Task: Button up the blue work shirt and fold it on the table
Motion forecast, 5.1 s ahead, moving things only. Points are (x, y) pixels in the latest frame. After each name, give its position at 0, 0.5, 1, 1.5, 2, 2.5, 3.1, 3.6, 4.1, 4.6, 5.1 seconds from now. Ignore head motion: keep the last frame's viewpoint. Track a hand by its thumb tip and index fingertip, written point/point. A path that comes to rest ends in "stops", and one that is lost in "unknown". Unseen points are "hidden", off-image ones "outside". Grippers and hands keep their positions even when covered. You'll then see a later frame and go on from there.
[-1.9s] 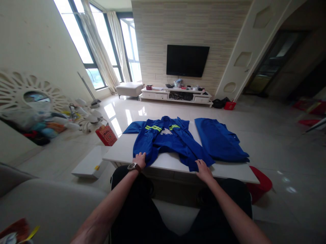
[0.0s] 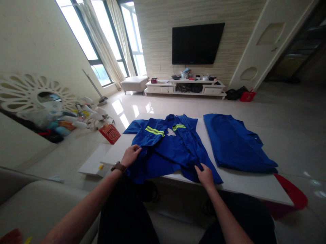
blue work shirt with yellow reflective stripes: (170, 144) (172, 145) (170, 139) (165, 129) (165, 135) (166, 138) (164, 136) stops
left hand: (143, 147)/(142, 150) (159, 175)/(159, 159) (159, 160)/(158, 151) (155, 149)/(157, 145) (160, 155)/(161, 152) (155, 171)/(157, 168) (165, 158)/(165, 158) (172, 156)/(173, 155) (172, 155)/(175, 154) (176, 155)/(177, 155) (173, 154)/(173, 152)
right hand: (196, 165)/(196, 163) (194, 181)/(191, 168) (191, 174)/(189, 162) (184, 152)/(182, 146) (195, 164)/(188, 156) (191, 168)/(185, 167) (188, 142)/(189, 145) (184, 145)/(186, 145) (182, 149)/(182, 148) (178, 151)/(177, 150) (176, 153)/(175, 153)

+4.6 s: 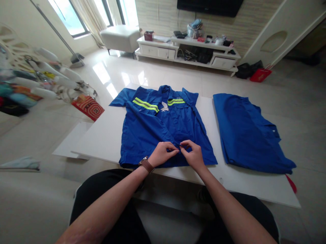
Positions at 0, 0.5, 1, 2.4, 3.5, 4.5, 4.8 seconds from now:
left hand: (178, 152)/(179, 152) (175, 149)/(175, 147) (174, 150)/(174, 146) (175, 153)/(177, 152) (174, 152)/(176, 156) (160, 158)/(165, 157) (153, 171)/(157, 172)
right hand: (182, 147)/(180, 146) (178, 149)/(177, 148) (177, 149)/(175, 149) (177, 150)/(182, 144) (175, 151)/(177, 152) (182, 158)/(180, 147) (188, 166)/(182, 153)

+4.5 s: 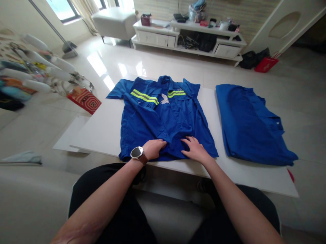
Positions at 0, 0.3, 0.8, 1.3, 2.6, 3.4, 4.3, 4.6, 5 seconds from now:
blue work shirt with yellow reflective stripes: (166, 119) (166, 121) (167, 125) stops
left hand: (160, 151)/(165, 150) (153, 164)/(158, 165) (166, 145)/(167, 142) (171, 146)/(172, 147) (174, 144)/(174, 138) (174, 144)/(176, 140) (178, 140)/(172, 141) (179, 142)/(175, 146) (177, 141)/(174, 144)
right hand: (183, 151)/(181, 140) (189, 159)/(183, 146) (185, 148)/(179, 144) (180, 144)/(176, 143) (179, 144)/(177, 145) stops

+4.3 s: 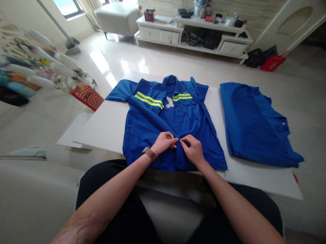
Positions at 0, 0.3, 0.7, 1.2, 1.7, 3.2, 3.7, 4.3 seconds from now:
blue work shirt with yellow reflective stripes: (172, 123) (172, 122) (172, 123) (172, 122) (171, 123) (173, 130) (174, 131) (176, 132)
left hand: (181, 139)/(175, 140) (182, 140)/(178, 144) (180, 140)/(177, 143) (181, 139)/(177, 142) (175, 153)/(171, 153) (167, 140)/(168, 139) (174, 138)/(175, 137) (178, 142)/(180, 140)
right hand: (182, 141)/(180, 143) (181, 140)/(180, 143) (181, 141)/(180, 142) (181, 140)/(180, 139) (183, 141)/(181, 136) (186, 147)/(187, 146) (192, 133)/(190, 136) (183, 139)/(182, 141)

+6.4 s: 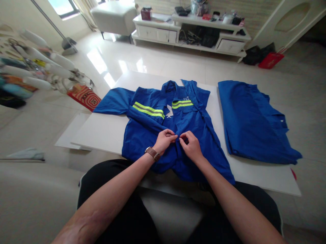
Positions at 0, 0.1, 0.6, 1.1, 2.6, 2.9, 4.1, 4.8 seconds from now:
blue work shirt with yellow reflective stripes: (174, 131) (174, 131) (174, 131) (173, 131) (173, 133) (173, 134) (172, 138) (171, 138)
left hand: (180, 136)/(174, 135) (180, 136)/(174, 135) (181, 137)/(178, 142) (180, 136)/(176, 140) (177, 151)/(173, 148) (168, 162)/(174, 152) (163, 138)/(163, 136) (169, 136)/(169, 134)
right hand: (181, 138)/(180, 139) (181, 138)/(180, 139) (182, 137)/(181, 140) (181, 138)/(180, 140) (185, 136)/(186, 138) (191, 145)/(191, 140) (180, 142)/(181, 142) (179, 139)/(179, 138)

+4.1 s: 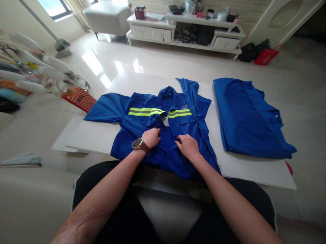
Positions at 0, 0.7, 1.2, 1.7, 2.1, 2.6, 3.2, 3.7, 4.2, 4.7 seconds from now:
blue work shirt with yellow reflective stripes: (168, 138) (168, 138) (169, 137) (169, 137) (169, 137) (170, 138) (170, 138) (170, 138) (169, 139) (169, 146)
left hand: (160, 137)/(160, 135) (165, 135)/(165, 133) (167, 135)/(169, 135) (168, 135)/(170, 136) (170, 135)/(170, 134) (173, 132)/(170, 134) (170, 133)/(168, 131) (170, 137)/(169, 131) (161, 136)/(162, 133) (163, 132)/(166, 128)
right hand: (176, 141)/(178, 141) (175, 138)/(176, 137) (176, 128)/(177, 131) (172, 132)/(173, 134) (172, 134)/(173, 134) (173, 135)/(172, 134) (174, 134)/(173, 135) (173, 134)/(170, 134) (175, 138)/(176, 137) (175, 139)/(169, 134)

